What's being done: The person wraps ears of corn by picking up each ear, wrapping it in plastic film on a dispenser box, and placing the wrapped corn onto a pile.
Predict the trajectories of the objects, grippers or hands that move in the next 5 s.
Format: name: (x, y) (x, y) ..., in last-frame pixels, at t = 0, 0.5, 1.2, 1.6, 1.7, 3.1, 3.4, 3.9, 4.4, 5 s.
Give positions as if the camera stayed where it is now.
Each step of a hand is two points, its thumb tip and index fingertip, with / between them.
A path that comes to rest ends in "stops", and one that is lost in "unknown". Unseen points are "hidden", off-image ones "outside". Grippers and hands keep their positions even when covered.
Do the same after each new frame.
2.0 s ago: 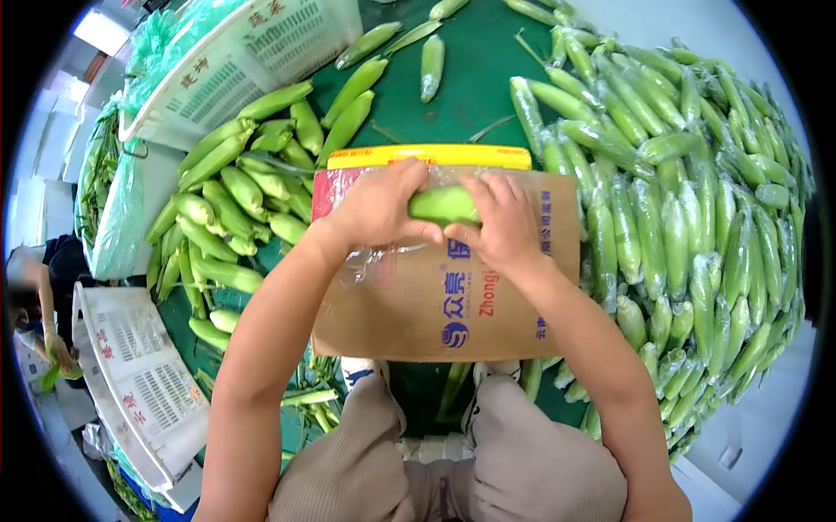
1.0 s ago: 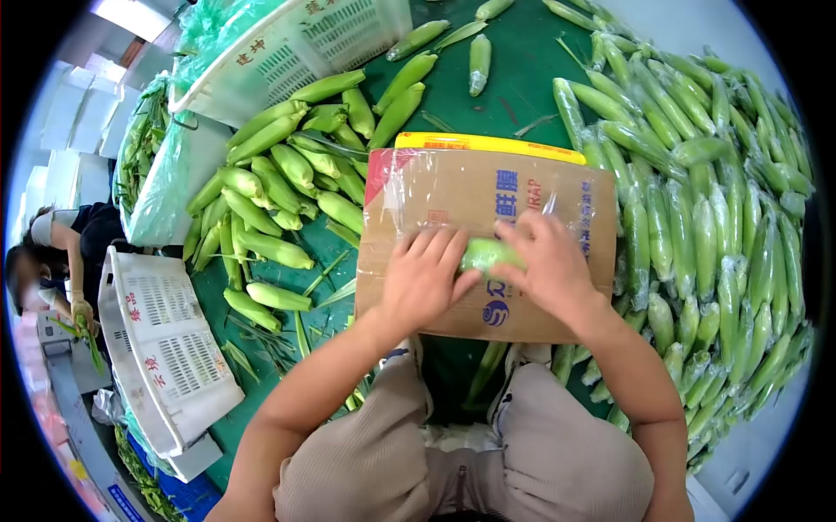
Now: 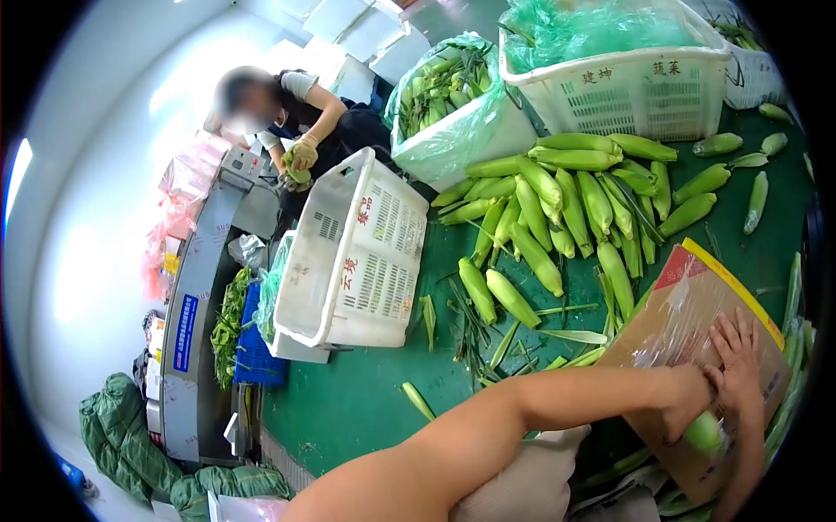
green ear of corn: (698, 423) (627, 457) (747, 394) hidden hidden hidden hidden hidden hidden hidden
green ear of corn: (512, 298) (512, 298) (512, 298) (512, 298) (513, 288) (734, 338) (698, 378) (747, 319) (697, 410) (636, 413)
left hand: (665, 437)/(679, 417) (604, 460)/(643, 441) (692, 417)/(711, 381) (581, 279)/(569, 272) (535, 275)/(510, 282) (662, 326)/(673, 314) (685, 388)/(700, 368) (734, 323)/(753, 291) (672, 416)/(678, 399) (634, 395)/(661, 369)
right hand: (715, 369)/(719, 330) (618, 493)/(631, 457) (720, 418)/(732, 396) unknown

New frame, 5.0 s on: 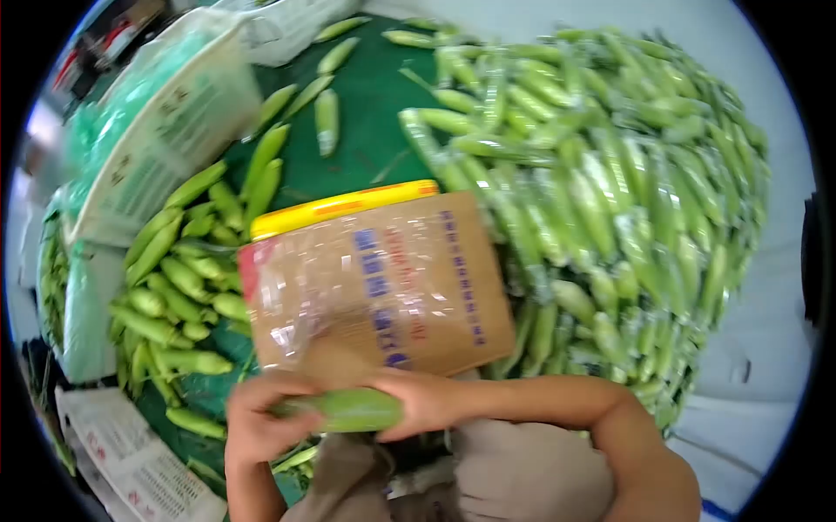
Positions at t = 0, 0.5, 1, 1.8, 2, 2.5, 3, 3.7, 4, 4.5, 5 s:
green ear of corn: (342, 411) (407, 337) hidden hidden hidden hidden hidden hidden hidden hidden hidden
green ear of corn: (193, 361) (193, 361) (193, 361) (358, 272) (345, 272) (341, 256) (361, 281) (402, 325) (421, 456) (314, 352) hidden
left hand: (312, 414)/(304, 374) (417, 376)/(438, 360) (207, 353)/(196, 376) (338, 296)/(351, 250) (339, 293)/(353, 249) (270, 311)/(269, 297) (362, 271)/(349, 223) (369, 349)/(368, 318) (397, 484)/(405, 460) (289, 346)/(303, 320) (207, 376)/(191, 388)
right hand: (384, 438)/(355, 389) (422, 313)/(382, 313) (571, 137)/(563, 125) (467, 271)/(463, 263) (389, 267)/(388, 233) (386, 280)/(375, 236) (374, 285)/(374, 239) (360, 296)/(336, 262) (363, 321)/(337, 285) (359, 412)/(345, 345) (580, 125)/(581, 116)

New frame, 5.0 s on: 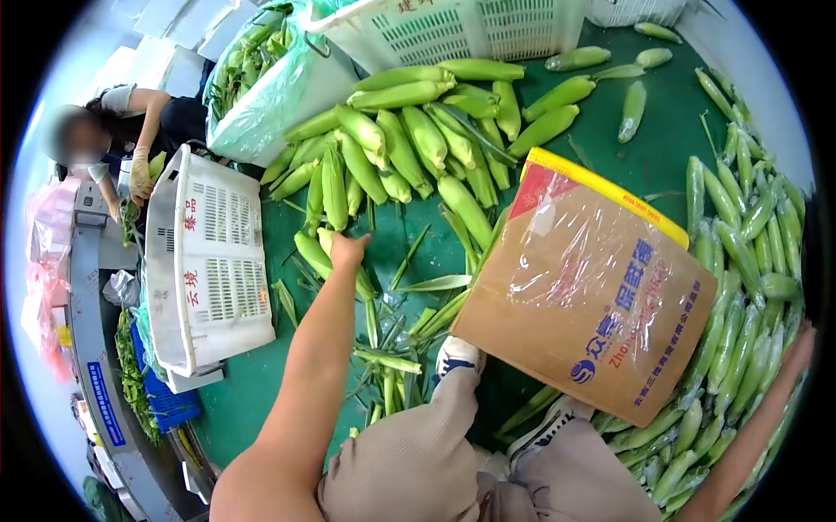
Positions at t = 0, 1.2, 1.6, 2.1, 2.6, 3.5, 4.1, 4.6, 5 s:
green ear of corn: (342, 257) (624, 274) (616, 264) (625, 248) (632, 279) (636, 280) (600, 303) (576, 404) (516, 435)
left hand: (371, 238)/(343, 236) (606, 282)/(642, 257) (603, 272)/(625, 243) (533, 242)/(530, 241) (563, 280)/(572, 265) (640, 220)/(632, 172) (612, 312)/(622, 289) (528, 426)/(535, 404) (490, 456)/(523, 433)
right hand: (794, 301)/(798, 292) (655, 285)/(660, 271) (628, 294)/(648, 268) (633, 296)/(665, 257) (637, 329)/(665, 285) (646, 289)/(674, 253) (612, 334)/(620, 301) (579, 312)/(577, 263) (548, 463)/(549, 399)

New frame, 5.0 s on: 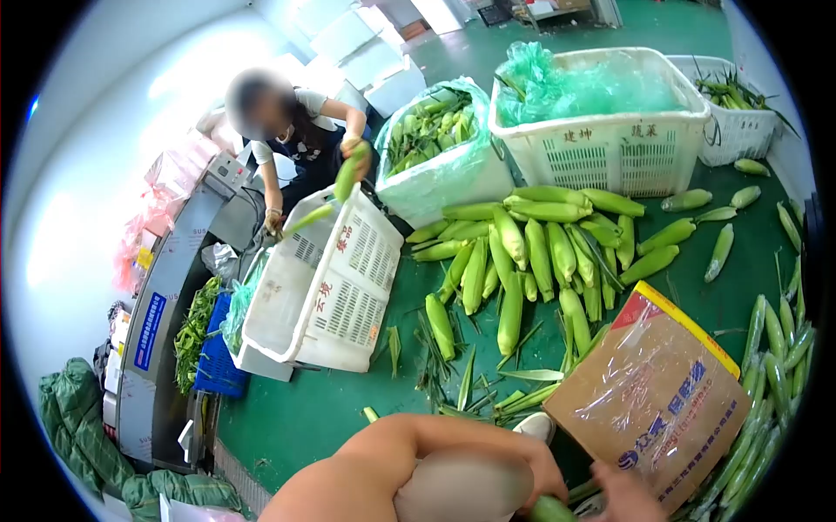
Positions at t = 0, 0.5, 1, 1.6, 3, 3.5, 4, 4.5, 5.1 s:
green ear of corn: (550, 509) (622, 422) hidden hidden hidden hidden hidden hidden hidden
green ear of corn: (509, 316) (509, 316) (509, 316) (515, 315) (654, 411) (683, 351) (671, 440) (560, 517) (612, 419)
left hand: (526, 515)/(556, 508) (645, 403)/(643, 366) (536, 344)/(533, 339) (521, 328)/(504, 310) (596, 373)/(606, 368) (690, 290)/(688, 274) (647, 428)/(672, 414) (526, 514)/(553, 504) (624, 388)/(620, 360)
right hand: (578, 521)/(598, 470) (591, 473)/(624, 423) unknown

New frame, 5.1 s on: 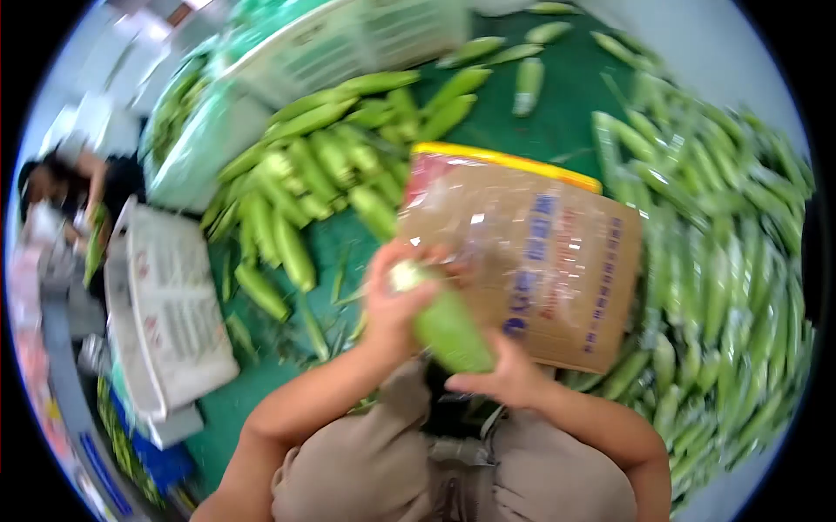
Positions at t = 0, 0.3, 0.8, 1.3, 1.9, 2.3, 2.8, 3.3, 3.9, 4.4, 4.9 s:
green ear of corn: (441, 320) (477, 288) hidden hidden hidden hidden hidden hidden hidden hidden hidden
green ear of corn: (293, 252) (293, 252) (284, 255) (533, 229) (503, 217) (499, 268) (524, 178) (541, 295) (446, 330) hidden hidden
left hand: (430, 280)/(413, 245) (467, 280)/(457, 242) (296, 257)/(289, 258) (481, 246)/(510, 201) (482, 253)/(466, 189) (417, 259)/(421, 234) (507, 140)/(496, 103) (498, 302)/(503, 275) (431, 311)/(424, 261) (377, 193)/(361, 187) (372, 211)/(358, 222)
right hand: (447, 386)/(455, 331) (468, 383)/(439, 357) (799, 225)/(803, 227) (566, 308)/(564, 280) (537, 253)/(544, 207) (533, 303)/(542, 260) (531, 221)/(545, 165) (517, 237)/(503, 204) (471, 389)/(471, 334) (737, 127)/(756, 129) (611, 271)/(620, 250)

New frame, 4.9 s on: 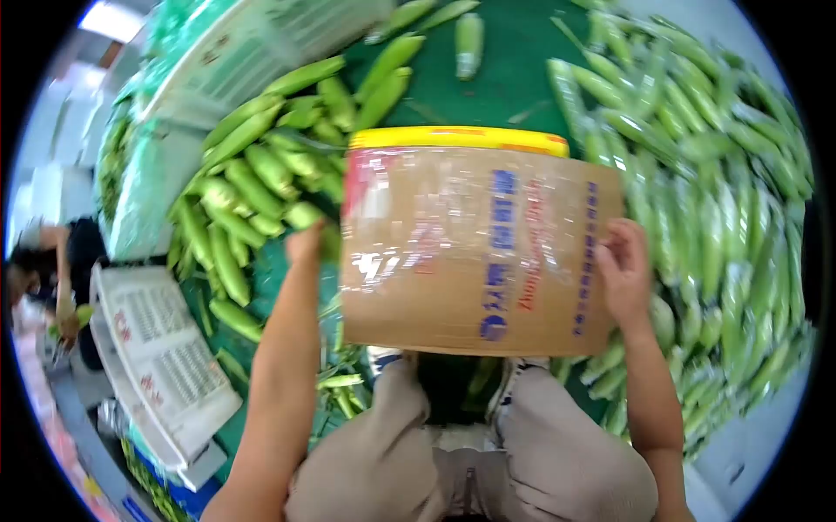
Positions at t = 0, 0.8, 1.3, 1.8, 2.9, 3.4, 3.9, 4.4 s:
green ear of corn: (315, 228) (512, 212) (485, 201) (482, 254) (456, 443) (381, 328) hidden hidden
green ear of corn: hidden hidden hidden hidden hidden hidden (253, 188) (469, 184)
left hand: (324, 222)/(314, 235) (488, 237)/(514, 191) (372, 240)/(366, 226) (480, 229)/(452, 168) (423, 458)/(446, 425) (410, 322)/(380, 250) (270, 190)/(244, 189) (396, 224)/(430, 162)
right hand: (599, 254)/(608, 230) (569, 215)/(573, 201) (519, 238)/(529, 192) (494, 249)/(509, 190) (470, 286)/(450, 228) (412, 386)/(409, 333) (629, 131)/(627, 113) (557, 270)/(545, 263)

